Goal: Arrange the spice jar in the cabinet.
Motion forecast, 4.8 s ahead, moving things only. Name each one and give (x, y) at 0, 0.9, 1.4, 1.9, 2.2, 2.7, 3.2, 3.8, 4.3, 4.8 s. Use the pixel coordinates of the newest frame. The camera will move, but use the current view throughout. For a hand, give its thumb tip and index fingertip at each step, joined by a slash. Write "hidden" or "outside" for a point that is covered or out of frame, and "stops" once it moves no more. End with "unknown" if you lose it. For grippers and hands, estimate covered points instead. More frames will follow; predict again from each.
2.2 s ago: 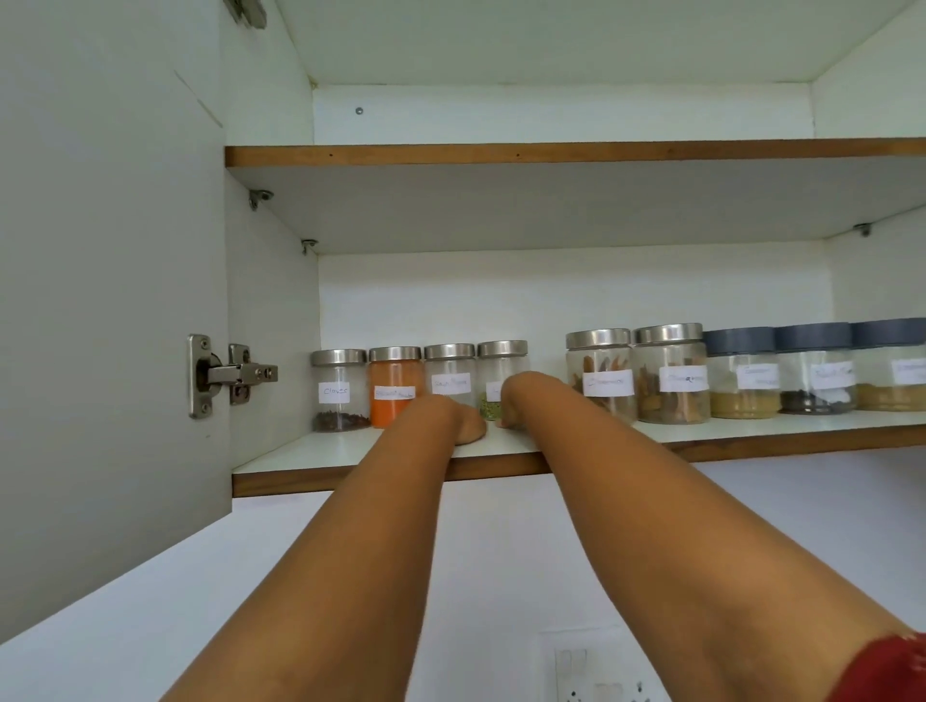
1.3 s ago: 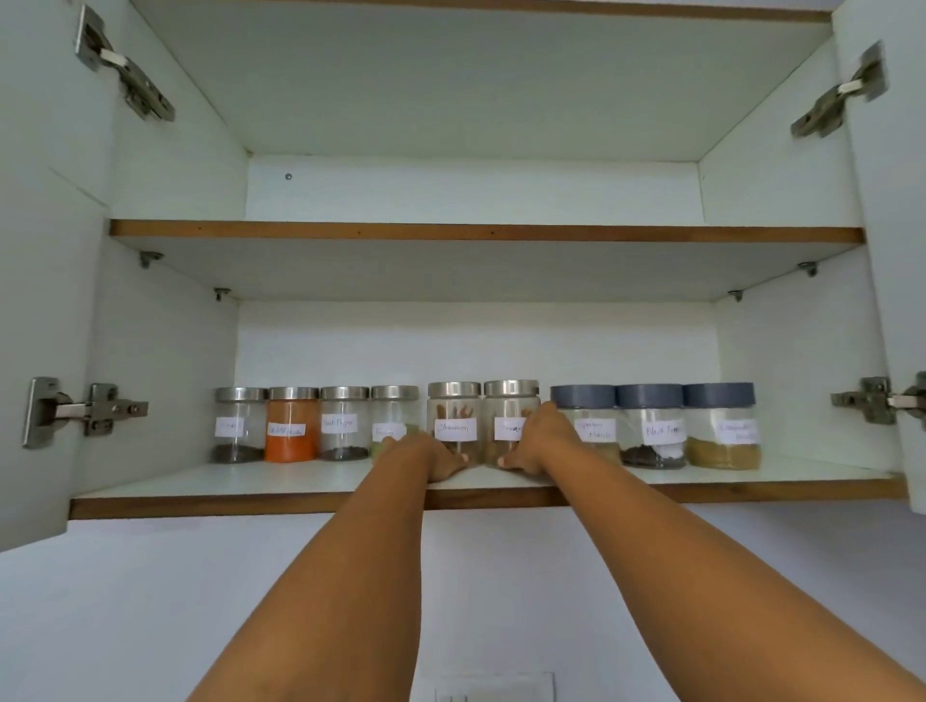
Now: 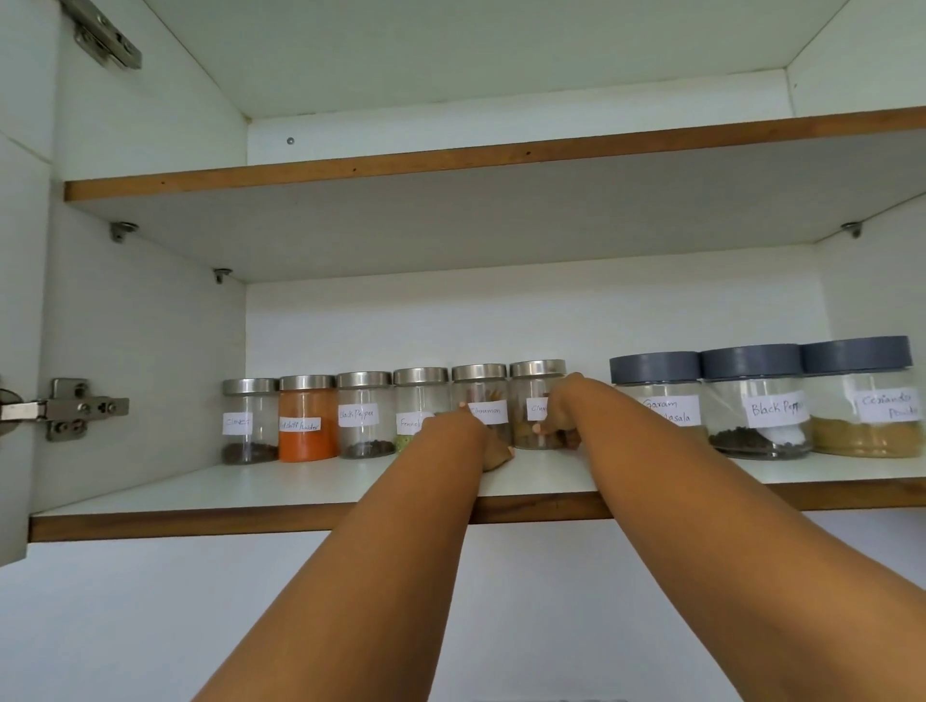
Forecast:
grey-lidded garam masala jar: (658, 402) (658, 402) (659, 400) (617, 397) (605, 398) stops
grey-lidded black pepper jar: (754, 402) (754, 402) (760, 399) (694, 397) (671, 399) stops
grey-lidded coriander powder jar: (859, 397) (859, 397) (859, 397) (859, 397) (859, 397) (859, 397) (891, 395) (767, 396) (746, 394) (742, 396)
left hand: (515, 452)/(477, 433) (540, 451)/(505, 449) (759, 457)/(694, 431) (700, 446)/(646, 428) (669, 441)/(630, 420) (668, 444)/(632, 428) (776, 453)/(729, 471) (778, 443)/(727, 447) stops
right hand: (535, 428)/(559, 406) (574, 445)/(592, 440) (782, 426)/(838, 383) (703, 422)/(734, 390) (686, 423)/(707, 399) (679, 434)/(711, 399) (782, 382)/(802, 351) (752, 431)/(811, 390) (750, 436)/(789, 416) (757, 443)/(801, 416)

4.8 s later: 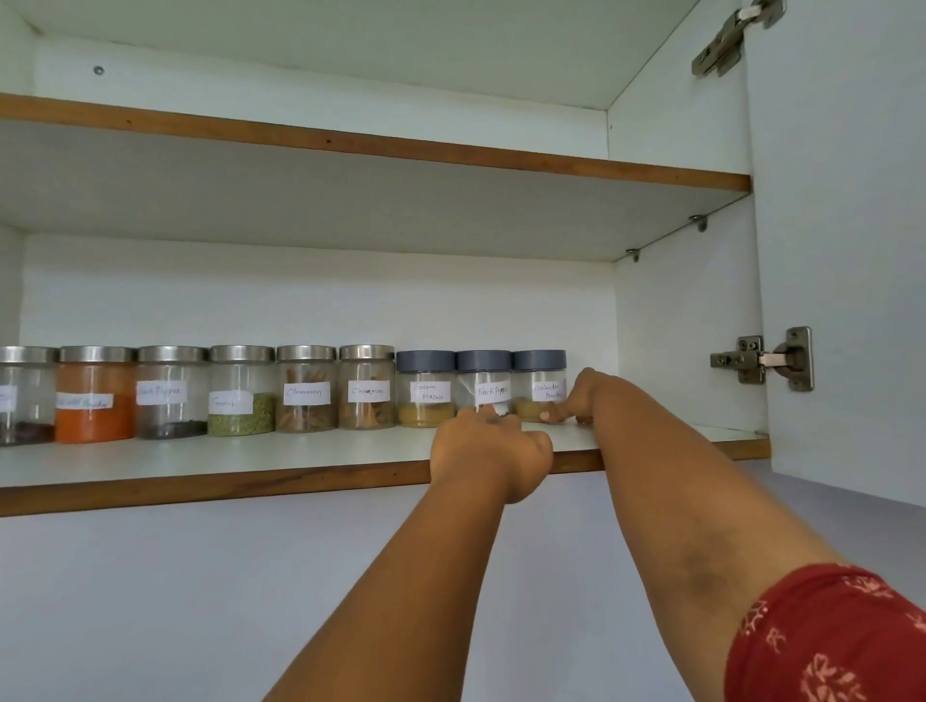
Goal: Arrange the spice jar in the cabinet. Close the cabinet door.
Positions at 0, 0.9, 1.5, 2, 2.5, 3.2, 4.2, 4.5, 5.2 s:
wooden cabinet door with white scuff marks: (845, 239) (845, 239) (845, 239) (845, 239) outside (923, 81) (664, 148) (621, 162) (587, 173)
left hand: (530, 424)/(504, 427) (527, 422)/(499, 442) (542, 554)/(501, 475) outside/(687, 630) unknown
right hand: (539, 423)/(578, 402) (517, 408)/(550, 415) (549, 541)/(563, 482) outside unknown

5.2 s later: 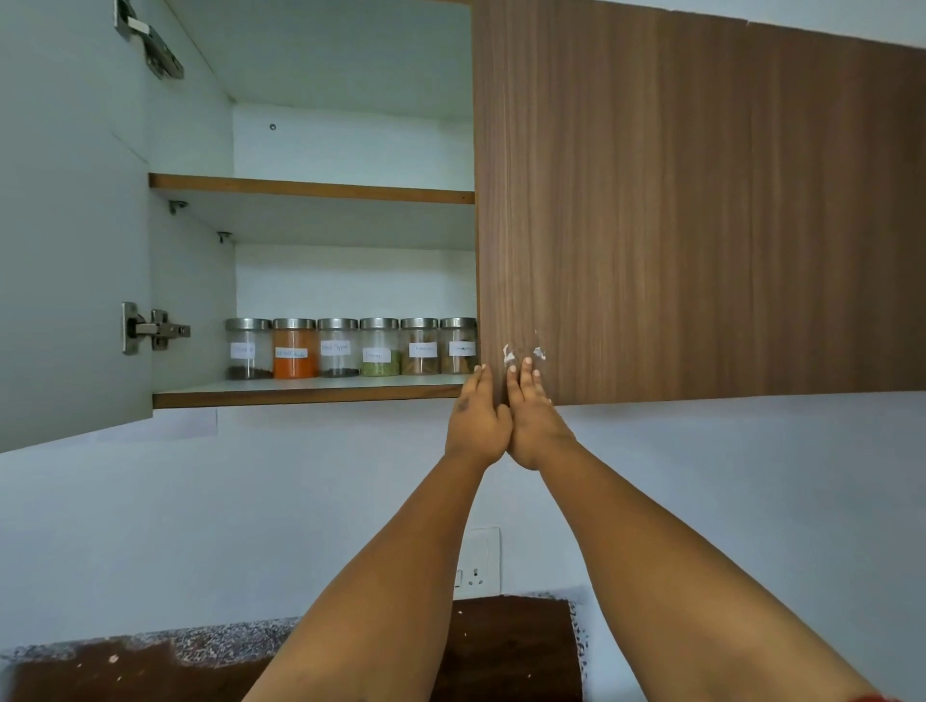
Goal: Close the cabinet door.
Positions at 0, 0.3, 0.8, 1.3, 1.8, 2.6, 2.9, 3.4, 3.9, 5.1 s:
plain wooden cabinet door: (72, 210) (72, 210) (72, 210) (72, 210) (72, 210) (1, 104) (162, 133) (298, 152) (314, 177) (297, 198)
left hand: (496, 401)/(483, 364) (496, 411)/(483, 365) (487, 417)/(449, 370) (477, 547)/(391, 485) outside unknown
right hand: (506, 427)/(518, 361) (517, 433)/(517, 364) (494, 435)/(505, 387) (481, 537)/(491, 474) (193, 681)/(249, 561) unknown

